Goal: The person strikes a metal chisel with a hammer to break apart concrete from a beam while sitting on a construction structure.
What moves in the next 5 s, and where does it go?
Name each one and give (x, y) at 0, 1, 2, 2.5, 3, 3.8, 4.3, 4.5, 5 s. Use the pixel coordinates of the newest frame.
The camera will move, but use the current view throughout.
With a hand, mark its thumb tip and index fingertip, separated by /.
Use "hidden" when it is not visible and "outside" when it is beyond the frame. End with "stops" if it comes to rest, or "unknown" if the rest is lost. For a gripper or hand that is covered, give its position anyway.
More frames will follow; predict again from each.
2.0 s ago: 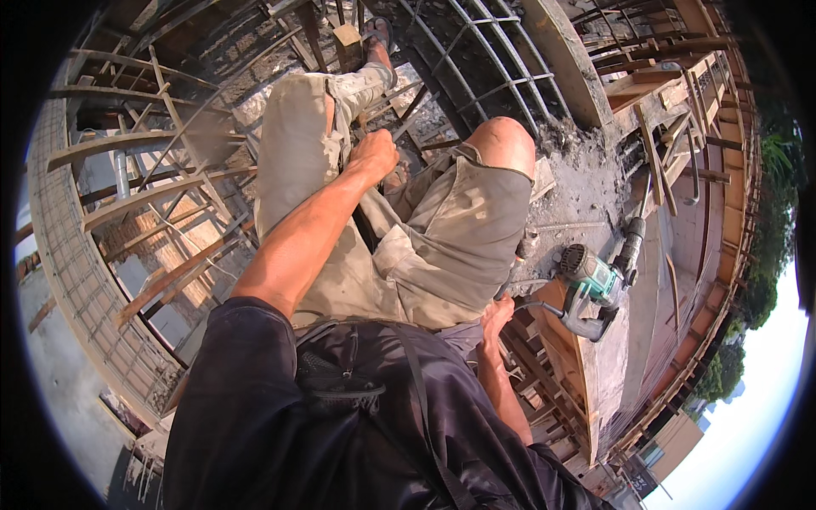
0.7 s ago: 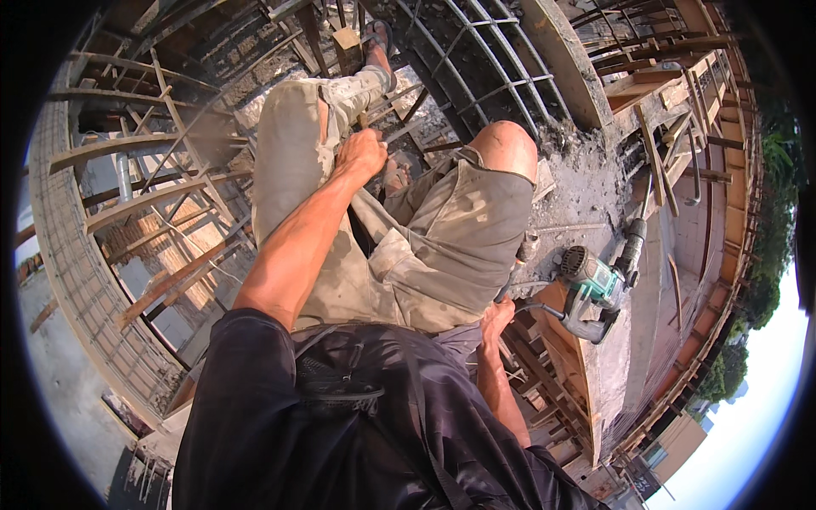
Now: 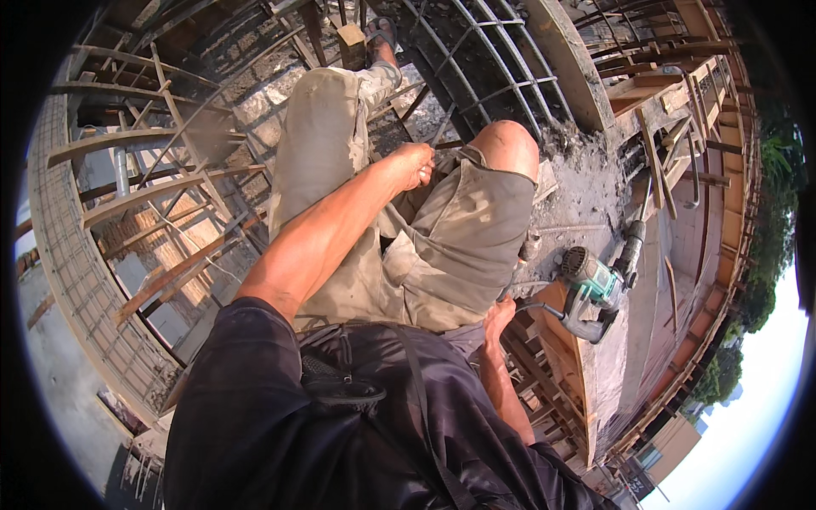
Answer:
steel chisel: (439, 134) (439, 146) (461, 150) (423, 157) (453, 141) (414, 147) (476, 140) (481, 134) (417, 144)
left hand: (433, 147)/(432, 153) (430, 171)/(424, 165) (464, 132)/(467, 132) (415, 182)/(414, 172) (451, 134)/(451, 137) (408, 162)/(403, 150) (471, 123)/(476, 124) (472, 118)/(476, 118) (411, 159)/(405, 151)

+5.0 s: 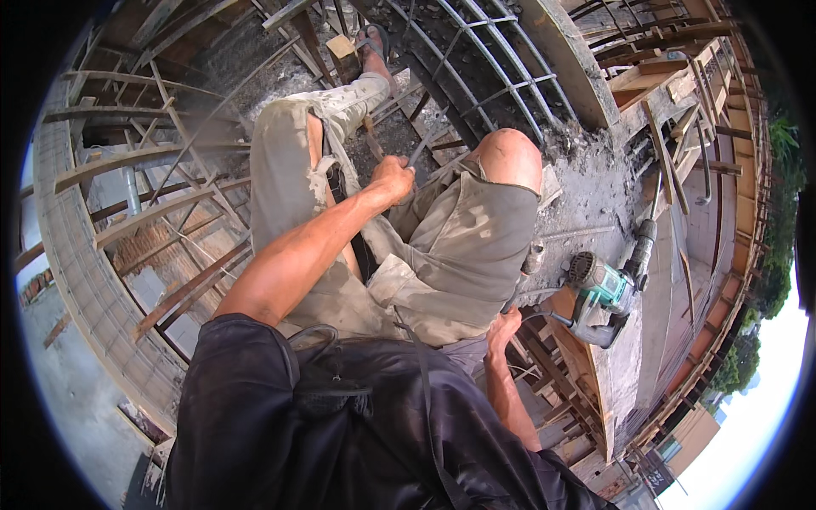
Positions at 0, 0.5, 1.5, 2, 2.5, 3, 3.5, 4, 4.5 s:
steel chisel: (416, 153) (417, 157) (413, 154) (396, 135) (411, 147) (411, 141) (411, 143) (405, 121) (408, 141)
left hand: (411, 169)/(404, 160) (411, 179)/(408, 175) (408, 173)/(405, 167) (391, 152)/(387, 143) (403, 165)/(401, 155) (405, 156)/(404, 148) (402, 159)/(400, 152) (400, 150)/(395, 143) (400, 154)/(398, 144)

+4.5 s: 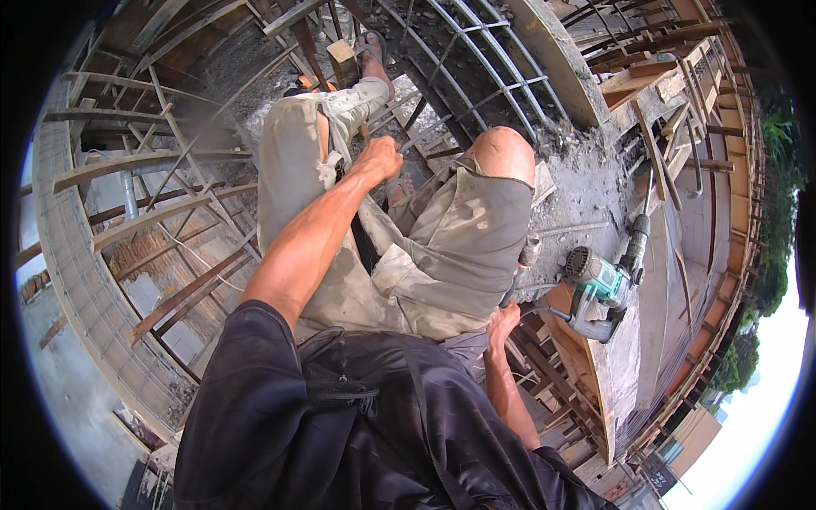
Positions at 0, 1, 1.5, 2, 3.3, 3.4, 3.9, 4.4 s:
steel chisel: (405, 144) (409, 142) hidden hidden (427, 137) (429, 134) (473, 133) (480, 114)
ball-peen hammer with black and orange handle: (519, 270) (519, 273) (519, 272) (520, 271) (521, 270) (521, 269) (527, 272) (628, 231)
left hand: (397, 157)/(396, 148) (404, 166)/(396, 165) (405, 144)/(398, 142) (407, 160)/(400, 157) (418, 152)/(414, 153) (423, 149)/(423, 156) (480, 125)/(485, 129) (495, 102)/(501, 109)
right hand: (492, 293)/(494, 305) (492, 294)/(494, 301) (490, 294)/(492, 299) (493, 293)/(494, 302) (494, 292)/(493, 301) (494, 291)/(494, 301) (503, 292)/(505, 293) (593, 228)/(591, 233)

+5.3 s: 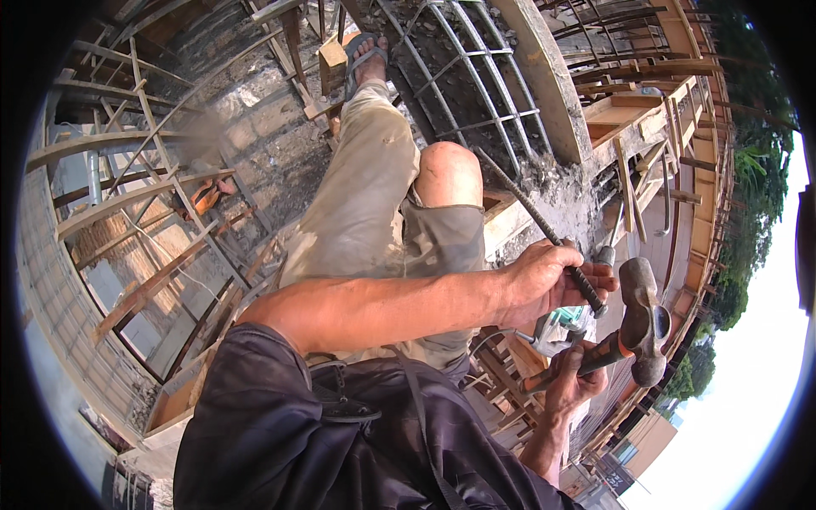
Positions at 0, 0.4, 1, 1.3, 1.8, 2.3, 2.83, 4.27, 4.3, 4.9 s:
steel chisel: (542, 227) (529, 193) (529, 177) (525, 171) (522, 155) (518, 152) (511, 147) (520, 156) (520, 156) (526, 184)
ball-peen hammer with black and orange handle: (608, 351) (605, 334) (607, 308) (611, 300) (597, 276) (589, 262) (559, 239) (628, 307) (606, 285) (587, 274)
left hand: (581, 256)/(596, 263) (537, 186)/(558, 198) (534, 170)/(559, 175) (525, 156)/(549, 166) (526, 149)/(542, 157) (527, 146)/(543, 156) (528, 149)/(540, 157) (530, 152)/(539, 161) (532, 153)/(541, 161) (548, 182)/(551, 191)
right hand: (576, 346)/(578, 343) (567, 334)/(569, 335) (570, 309)/(565, 311) (576, 287)/(566, 297) (552, 249)/(546, 276) (555, 244)/(546, 272) (540, 248)/(539, 277) (588, 260)/(577, 284) (575, 255)/(565, 277) (552, 280)/(552, 303)

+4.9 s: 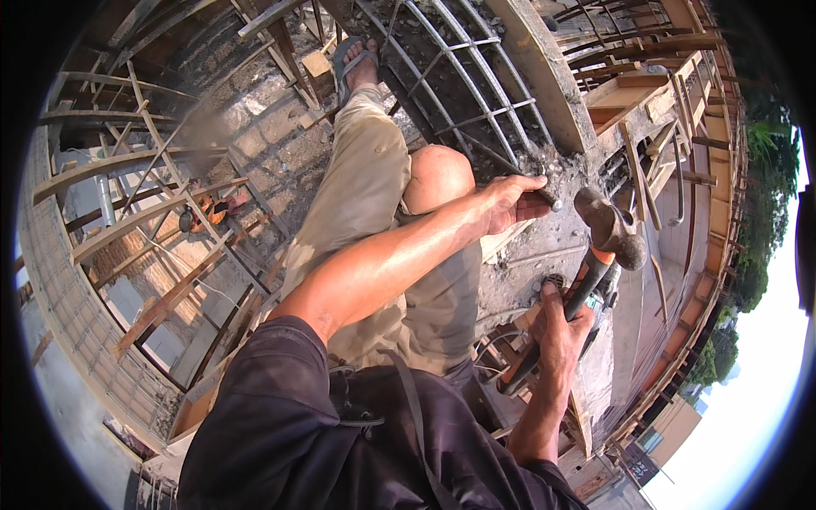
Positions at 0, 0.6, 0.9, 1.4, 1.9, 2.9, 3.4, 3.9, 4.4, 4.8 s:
steel chisel: (523, 181) (521, 166) (511, 159) (514, 162) (511, 165) (513, 171) (502, 204) (510, 197) (501, 210) (483, 200)
ball-peen hammer with black and orange handle: (588, 278) (631, 300) (553, 257) (546, 265) (551, 261) (584, 300) (563, 328) (535, 350) stops
left hand: (546, 178)/(550, 187) (539, 163)/(547, 170) (542, 169)/(549, 175) (542, 165)/(551, 176) (533, 169)/(539, 175) (524, 160)/(526, 171) (519, 201)/(517, 210) (526, 206)/(522, 209) (510, 217)/(505, 223) (493, 212)/(492, 213)
right hand: (550, 286)/(551, 310) (592, 281)/(588, 310) (534, 269)/(535, 295) (523, 280)/(528, 307) (531, 276)/(534, 301) (548, 315)/(549, 334) (528, 338)/(528, 357) (507, 350)/(504, 368) stops

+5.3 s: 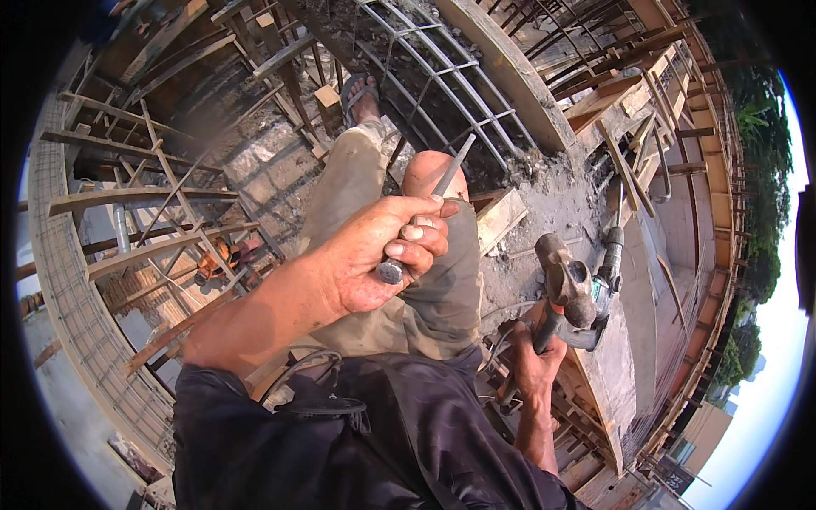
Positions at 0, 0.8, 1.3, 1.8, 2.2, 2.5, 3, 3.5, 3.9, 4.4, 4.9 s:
steel chisel: (437, 194) (391, 171) (407, 153) (401, 176) (391, 163) (395, 168) (390, 164) (405, 176) (407, 173) (413, 180) (418, 187)
ball-peen hammer with black and orange handle: (551, 321) (540, 319) (513, 327) hidden hidden hidden hidden hidden hidden hidden (523, 406)
left hand: (440, 202)/(459, 211) (401, 169)/(406, 182) (417, 146)/(419, 161) (413, 152)/(410, 167) (406, 151)/(401, 166) (404, 153)/(401, 171) (402, 152)/(402, 171) (420, 163)/(414, 183) (416, 166)/(413, 185) (415, 183)/(417, 198) (421, 198)/(423, 213)
right hand: (520, 326)/(520, 345) (509, 317)/(512, 336) (497, 331)/(493, 348) (473, 337)/(479, 339) (464, 331)/(473, 334) (471, 335)/(473, 335) (485, 333)/(483, 334) (482, 344)/(483, 345) (479, 340)/(480, 341) (482, 367)/(484, 367) (508, 401)/(502, 409)

